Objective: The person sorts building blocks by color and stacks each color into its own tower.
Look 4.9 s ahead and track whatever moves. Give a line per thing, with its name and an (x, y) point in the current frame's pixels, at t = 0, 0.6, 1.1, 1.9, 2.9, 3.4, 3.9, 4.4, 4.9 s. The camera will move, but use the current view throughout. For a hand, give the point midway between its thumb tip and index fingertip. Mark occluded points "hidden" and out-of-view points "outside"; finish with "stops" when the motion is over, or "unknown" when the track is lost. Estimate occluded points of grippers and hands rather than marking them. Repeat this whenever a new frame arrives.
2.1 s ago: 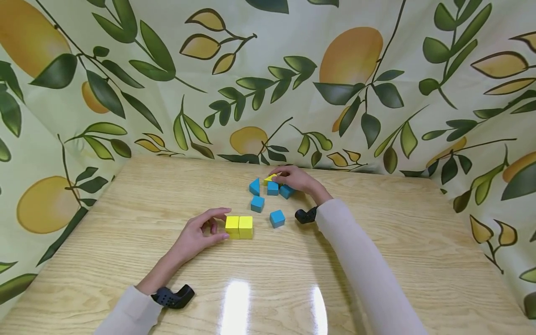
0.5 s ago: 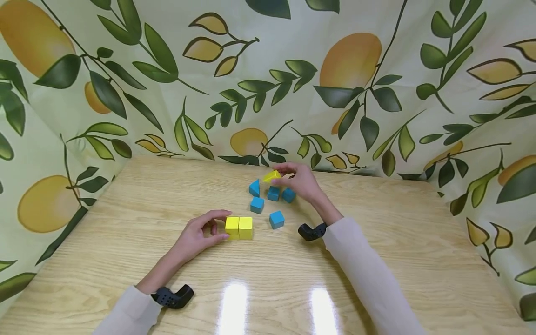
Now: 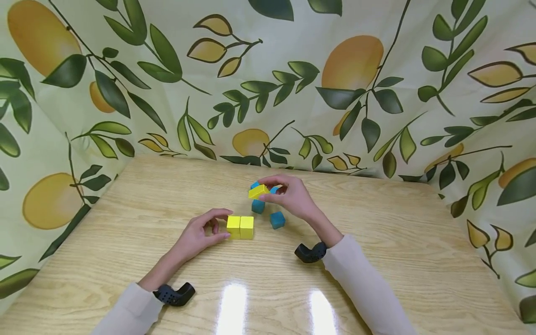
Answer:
yellow triangular block: (259, 192) (248, 208) (242, 216) stops
right hand: (261, 190) (247, 207) (241, 215) (238, 220) (246, 222) (247, 221) (247, 221) (247, 221) (265, 207)

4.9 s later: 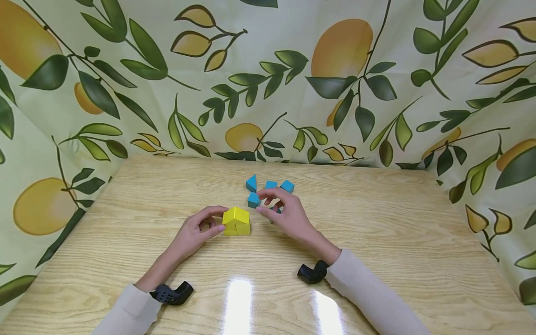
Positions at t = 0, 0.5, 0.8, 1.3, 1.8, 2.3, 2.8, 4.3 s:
blue cube: hidden (273, 215) (274, 214) (274, 214) (281, 216) (287, 221) (297, 222) (301, 222)
left hand: (226, 220) (210, 216) (226, 230) (279, 251) (287, 232) (285, 224) (297, 223) (301, 224)
right hand: (259, 203) (273, 205) (277, 210) (278, 215) (284, 219) (291, 222) (302, 223) (303, 188)

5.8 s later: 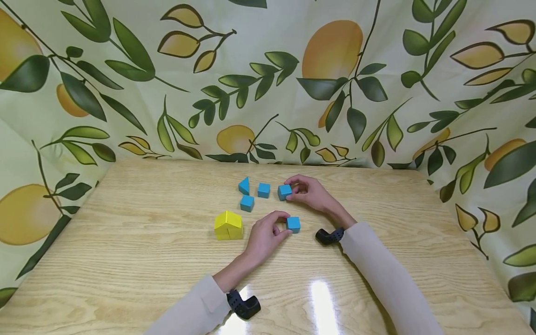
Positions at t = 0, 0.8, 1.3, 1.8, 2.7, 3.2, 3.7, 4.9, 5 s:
blue cube: (285, 192) (304, 204) (310, 215) (309, 223) (307, 224) stops
right hand: (289, 192) (308, 204) (315, 216) (314, 225) (310, 227) (310, 227) (310, 227) (309, 213) (307, 209)

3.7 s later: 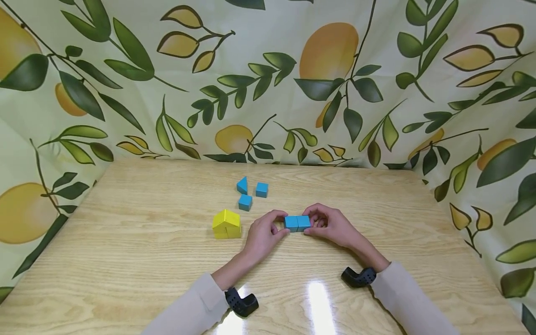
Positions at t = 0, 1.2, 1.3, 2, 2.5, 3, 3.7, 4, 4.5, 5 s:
blue cube: (245, 202) (245, 202) (245, 202) (245, 202) (245, 202) (245, 204) (260, 201) (269, 199) (273, 199) (277, 199)
right hand: (308, 226) (307, 212) (305, 208) (274, 194) (254, 200) (247, 205) (262, 201) (271, 200) (277, 199) (280, 201)

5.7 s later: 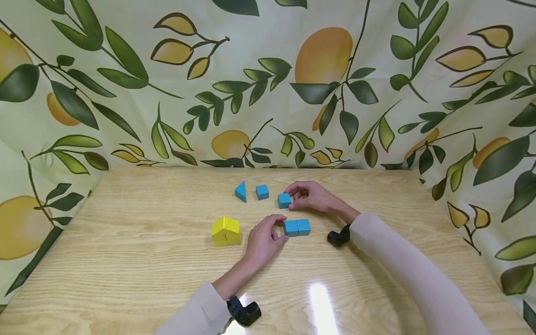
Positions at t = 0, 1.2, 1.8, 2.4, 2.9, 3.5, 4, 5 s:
blue cube: (284, 200) (299, 199) (296, 213) (295, 221) stops
right hand: (290, 201) (306, 198) (305, 214) (302, 221) stops

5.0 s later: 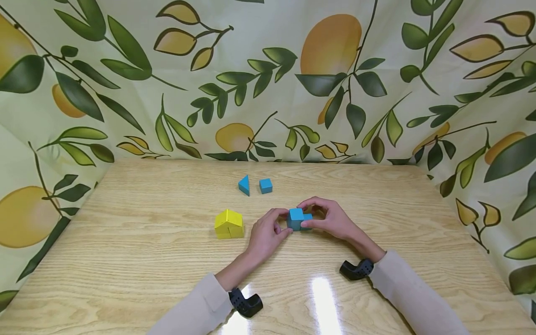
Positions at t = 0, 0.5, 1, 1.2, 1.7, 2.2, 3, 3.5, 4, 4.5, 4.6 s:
blue cube: (265, 185) (265, 185) (265, 185) (265, 185) (265, 185) (265, 185) (265, 185) (266, 187) (269, 189) (277, 184) (279, 185)
right hand: (303, 218) (303, 218) (303, 218) (304, 217) (308, 213) (310, 189) (271, 187) (265, 190) (267, 191) (277, 186) (280, 185)

